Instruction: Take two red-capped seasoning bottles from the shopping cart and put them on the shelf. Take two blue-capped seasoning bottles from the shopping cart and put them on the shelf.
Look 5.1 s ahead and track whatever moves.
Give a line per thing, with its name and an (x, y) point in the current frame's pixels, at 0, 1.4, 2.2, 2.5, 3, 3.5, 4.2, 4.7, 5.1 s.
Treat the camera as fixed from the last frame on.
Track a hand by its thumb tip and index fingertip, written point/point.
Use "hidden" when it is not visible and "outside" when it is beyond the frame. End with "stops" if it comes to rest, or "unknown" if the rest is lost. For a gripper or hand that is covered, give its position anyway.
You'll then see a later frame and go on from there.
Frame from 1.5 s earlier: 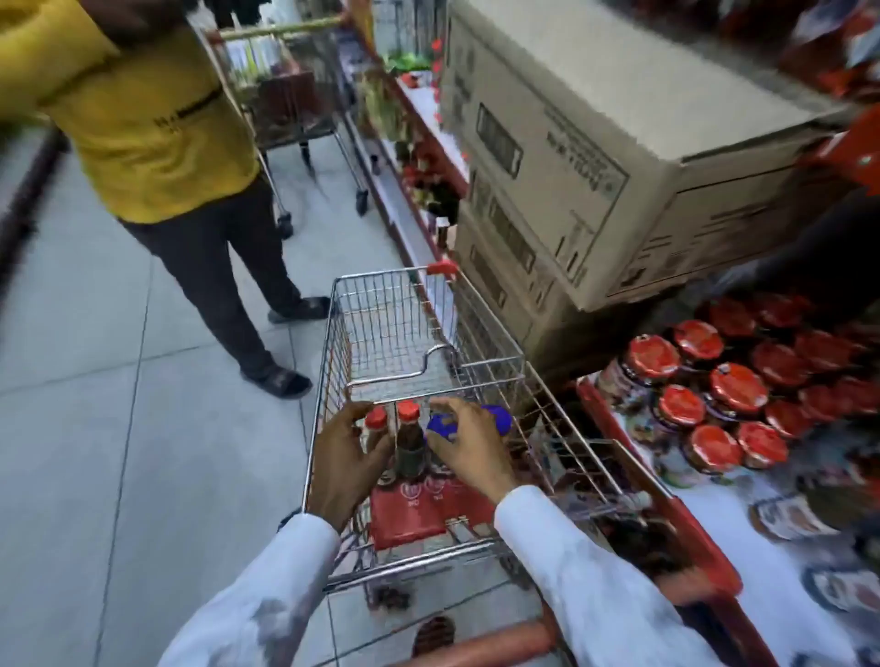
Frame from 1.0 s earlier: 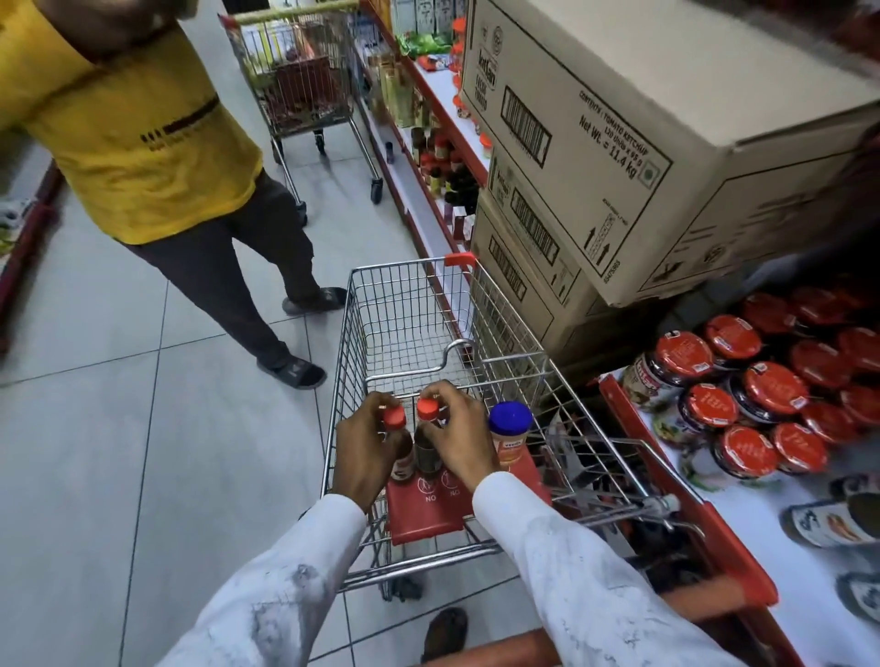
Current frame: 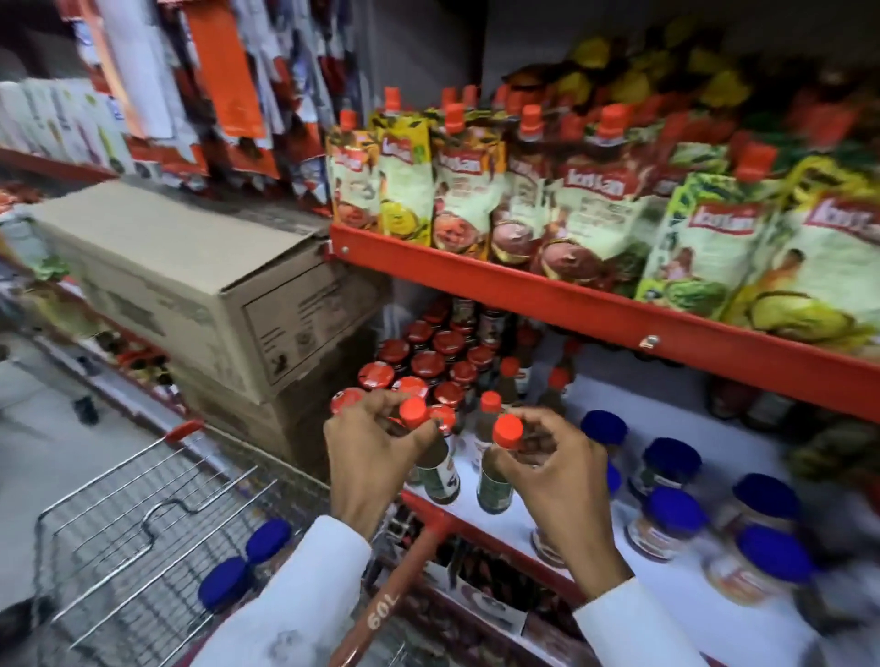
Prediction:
red-capped green sauce bottle: (430, 454) (473, 463) stops
red-capped green sauce bottle: (499, 465) (520, 482) stops
blue-capped dark seasoning jar: (228, 589) (228, 589) (229, 589) (234, 589) (251, 507) (545, 494) (654, 560) (652, 562) (676, 569)
blue-capped beige seasoning jar: (272, 547) (272, 547) (272, 550) (281, 552) (334, 491) (671, 536) (775, 615) (763, 605) (758, 608)
left hand: (437, 424)/(418, 407) (389, 469)/(378, 444) (245, 594)/(215, 599) (248, 598)/(215, 601) (255, 528)/(231, 503) (582, 539)/(553, 489) (698, 603)/(675, 557) (686, 595)/(659, 530) (512, 487)/(515, 472)
right hand: (496, 451)/(503, 419) (488, 458)/(505, 425) (265, 570)/(273, 535) (269, 577)/(284, 532) (322, 520)/(334, 469) (661, 580)/(694, 524) (768, 639)/(818, 611) (763, 618)/(811, 581) (613, 516)/(634, 476)

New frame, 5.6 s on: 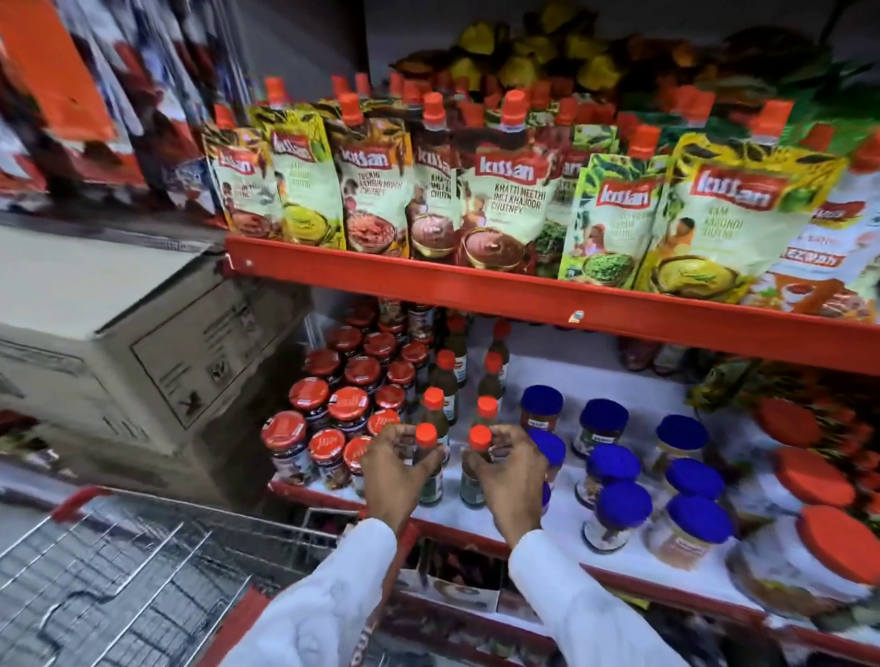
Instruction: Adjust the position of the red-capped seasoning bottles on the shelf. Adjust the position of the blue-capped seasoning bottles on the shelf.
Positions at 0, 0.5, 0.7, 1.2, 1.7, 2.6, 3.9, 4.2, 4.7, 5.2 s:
blue-capped dark seasoning jar: (617, 514) (617, 514) (617, 514) (617, 514) (617, 514) (617, 514) (628, 526) (639, 526) stops
blue-capped beige seasoning jar: (690, 531) (690, 531) (690, 531) (690, 531) (690, 531) (690, 531) (690, 531) (690, 531) (689, 530) (700, 548)
left hand: (446, 451)/(423, 438) (431, 456)/(424, 419) (443, 454)/(418, 431) (439, 457)/(431, 432) (440, 456)/(428, 445) (443, 463)/(421, 439) (602, 528)/(611, 504) (613, 526)/(594, 488) (683, 533)/(690, 500) (716, 552)/(708, 519)
right hand: (468, 451)/(482, 437) (468, 463)/(490, 430) (461, 458)/(492, 435) (461, 465)/(491, 430) (465, 462)/(485, 441) (462, 467)/(482, 445) (641, 537)/(640, 509) (659, 544)/(669, 511) (725, 550)/(732, 510) (749, 568)/(741, 527)

